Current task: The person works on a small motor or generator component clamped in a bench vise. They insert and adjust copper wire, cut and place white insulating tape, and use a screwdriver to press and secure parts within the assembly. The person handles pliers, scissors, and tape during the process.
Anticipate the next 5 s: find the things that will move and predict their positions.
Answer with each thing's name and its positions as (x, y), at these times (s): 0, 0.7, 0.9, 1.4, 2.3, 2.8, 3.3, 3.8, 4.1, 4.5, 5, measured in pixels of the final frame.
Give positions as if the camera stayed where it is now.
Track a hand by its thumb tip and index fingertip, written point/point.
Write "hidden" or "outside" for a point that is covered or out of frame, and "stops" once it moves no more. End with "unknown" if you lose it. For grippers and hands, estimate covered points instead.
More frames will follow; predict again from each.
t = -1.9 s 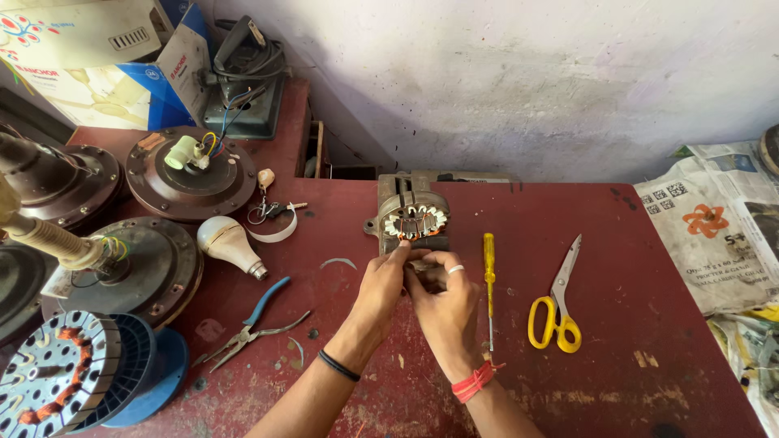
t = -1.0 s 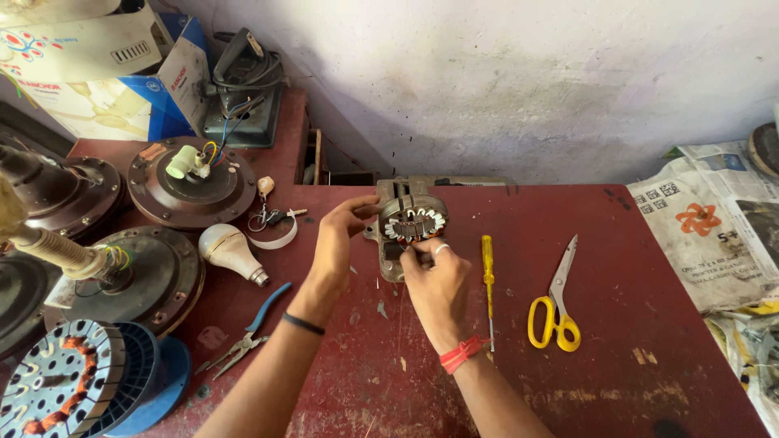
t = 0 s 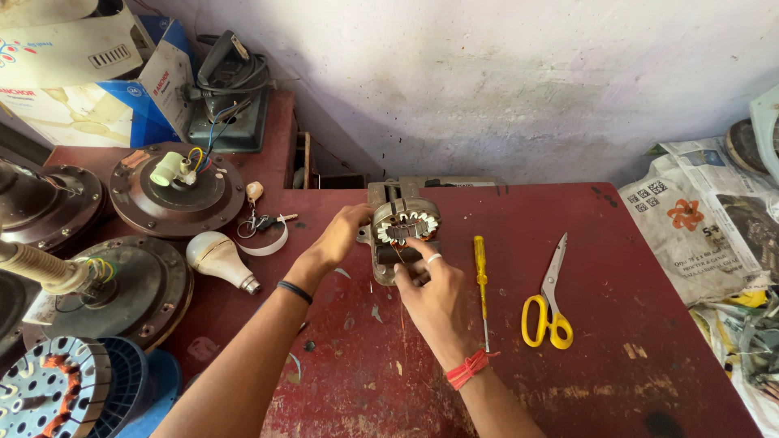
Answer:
thin copper wire: (398, 257) (403, 264) (402, 277) (397, 289) (392, 295) (393, 299) (394, 303) (396, 306) (396, 306) (396, 306) (389, 289)
left hand: (368, 219)/(382, 220) (403, 257)/(387, 222) (401, 254)/(387, 220) (402, 250)/(389, 213) (402, 249)/(396, 218) (403, 248)/(394, 215) (398, 244)/(394, 223) (399, 245)/(395, 218) (403, 248)/(396, 215) (397, 336)/(388, 322) (402, 330)/(402, 320)
right hand: (400, 267)/(407, 242) (404, 269)/(403, 263) (405, 283)/(403, 278) (400, 298)/(401, 293) (395, 312)/(395, 306) (395, 322)/(395, 316) (422, 270)/(445, 245) (412, 241)/(433, 216) (415, 247)/(429, 219) (412, 267)/(413, 252) (394, 270)/(389, 253)

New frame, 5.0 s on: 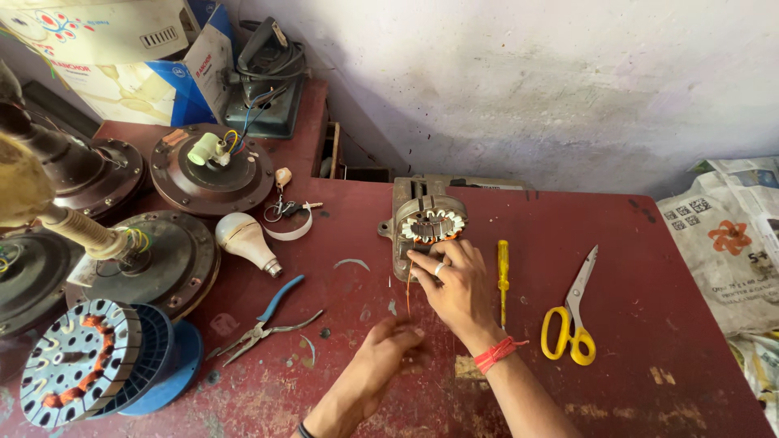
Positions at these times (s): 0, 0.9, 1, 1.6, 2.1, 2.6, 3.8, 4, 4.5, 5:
thin copper wire: (408, 290) (420, 250) (423, 248) (424, 251) (422, 243) (416, 254) (409, 285) (408, 288) hidden hidden
left hand: (417, 332)/(417, 321) (417, 246)/(425, 265) (417, 246)/(425, 262) (402, 265)/(409, 248) (382, 203)/(408, 203) (392, 208)/(415, 221) (426, 250)/(419, 216) (425, 248)/(419, 218) (423, 249)/(419, 221) (425, 250)/(422, 233)
right hand: (414, 271)/(411, 253) (429, 248)/(430, 247) (435, 250)/(438, 244) (430, 259)/(426, 255) (420, 250)/(423, 244) (412, 266)/(415, 260) (407, 296)/(408, 287) (408, 303)/(408, 296) (435, 260)/(471, 197) (432, 247)/(446, 207)

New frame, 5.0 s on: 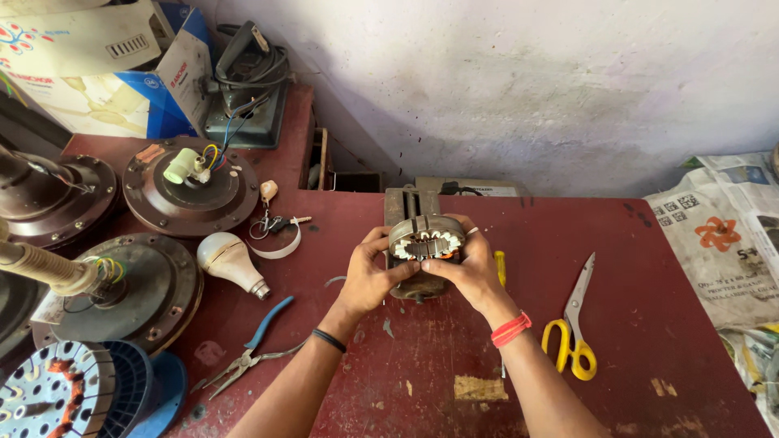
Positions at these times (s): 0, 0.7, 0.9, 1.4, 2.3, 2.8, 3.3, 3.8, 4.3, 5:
long white insulating strip: (284, 252) (284, 252) (283, 247) (285, 263) (431, 384) (434, 316) (423, 307) (439, 364) (390, 327) (377, 305)
left hand: (417, 268)/(414, 250) (316, 271)/(305, 233) (320, 256)/(312, 235) (315, 287)/(334, 263) (411, 330)/(416, 309) (426, 340)/(425, 310) (411, 340)/(412, 295) (423, 331)/(430, 332) (381, 294)/(397, 291) (378, 288)/(383, 288)
right hand: (425, 264)/(438, 221) (495, 326)/(504, 310) (497, 334)/(503, 320) (468, 338)/(469, 332) (430, 326)/(422, 332) (434, 266)/(428, 273) (427, 257)/(423, 273) (441, 337)/(428, 330) (545, 341)/(567, 328) (568, 377)/(605, 354)

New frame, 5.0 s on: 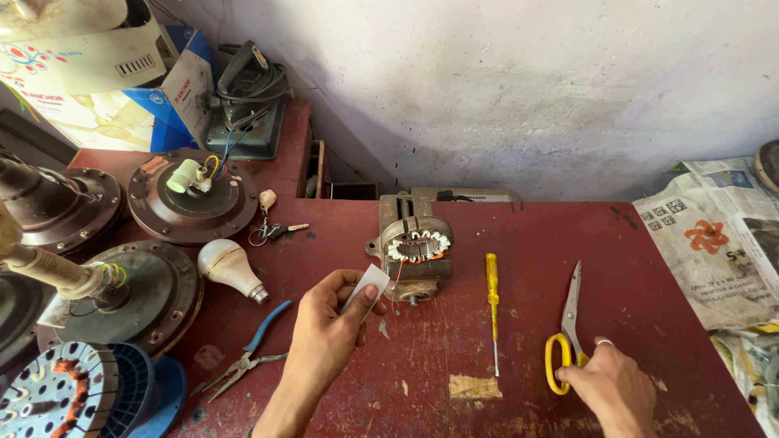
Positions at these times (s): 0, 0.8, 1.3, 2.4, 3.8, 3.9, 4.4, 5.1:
yellow-handled scissors: (568, 333) (465, 367) (439, 370) (445, 387) (515, 356) (516, 353) (541, 333) (540, 335)
long white insulating strip: (366, 292) (382, 296) (389, 307) (395, 323) (331, 299) (328, 305) (316, 327) (316, 327)
small white insulation piece: hidden hidden hidden hidden (420, 329) (420, 329) (420, 329) (401, 358)
left hand: (373, 285)/(378, 286) (392, 295)/(398, 303) (401, 307)/(402, 321) (408, 324)/(412, 333) (338, 295)/(333, 301) (350, 319)/(336, 333) (413, 338)/(413, 316) (383, 368)/(400, 343)
right hand: (565, 375)/(602, 351) (460, 410)/(449, 374) (438, 419)/(444, 372) (440, 429)/(447, 407) (498, 396)/(498, 382) (501, 385)/(500, 369) (533, 353)/(546, 352) (557, 348)/(566, 349)

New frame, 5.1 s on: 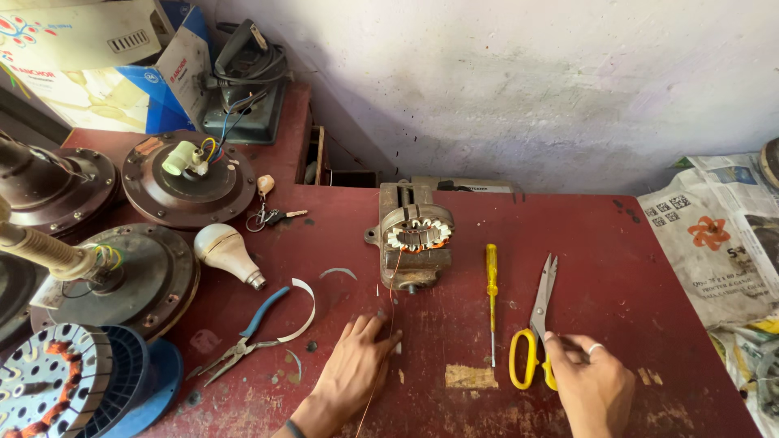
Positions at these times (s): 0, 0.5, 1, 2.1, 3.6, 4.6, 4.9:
small white insulation piece: (398, 348) (330, 435) hidden (427, 266) (418, 283) (442, 302) (446, 313)
left hand: (380, 357)/(397, 333) (323, 436)/(330, 416) unknown
right hand: (554, 341)/(562, 342) (506, 345)/(510, 338) (499, 337)/(498, 332) (431, 274)/(428, 254) (425, 288)/(424, 275) (457, 317)/(449, 312) (457, 324)/(449, 323)

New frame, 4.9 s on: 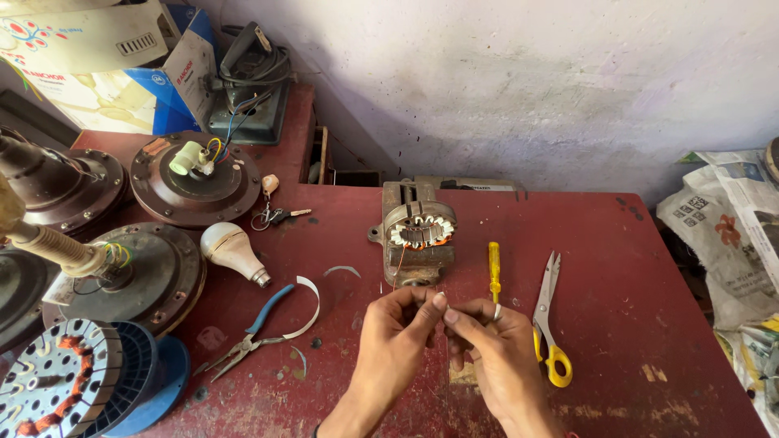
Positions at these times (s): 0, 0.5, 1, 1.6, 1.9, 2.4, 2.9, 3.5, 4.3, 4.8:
small white insulation piece: (444, 308) (451, 335) (432, 337) (433, 327) (434, 321) (422, 251) stops
left hand: (443, 301)/(448, 308) (447, 329)/(448, 335) (428, 337)/(423, 337) (417, 344)/(418, 318) (426, 320)/(424, 314) (407, 251)/(381, 195) (415, 250)/(407, 215) (413, 250)/(407, 222) stops
right hand: (456, 320)/(448, 318) (462, 343)/(453, 347) (472, 337)/(469, 323) (438, 340)/(432, 327) (445, 332)/(438, 315) (424, 262)/(429, 248) (424, 256)/(430, 249) (420, 256)/(426, 253) (418, 253)/(425, 248) (422, 259)/(426, 247)

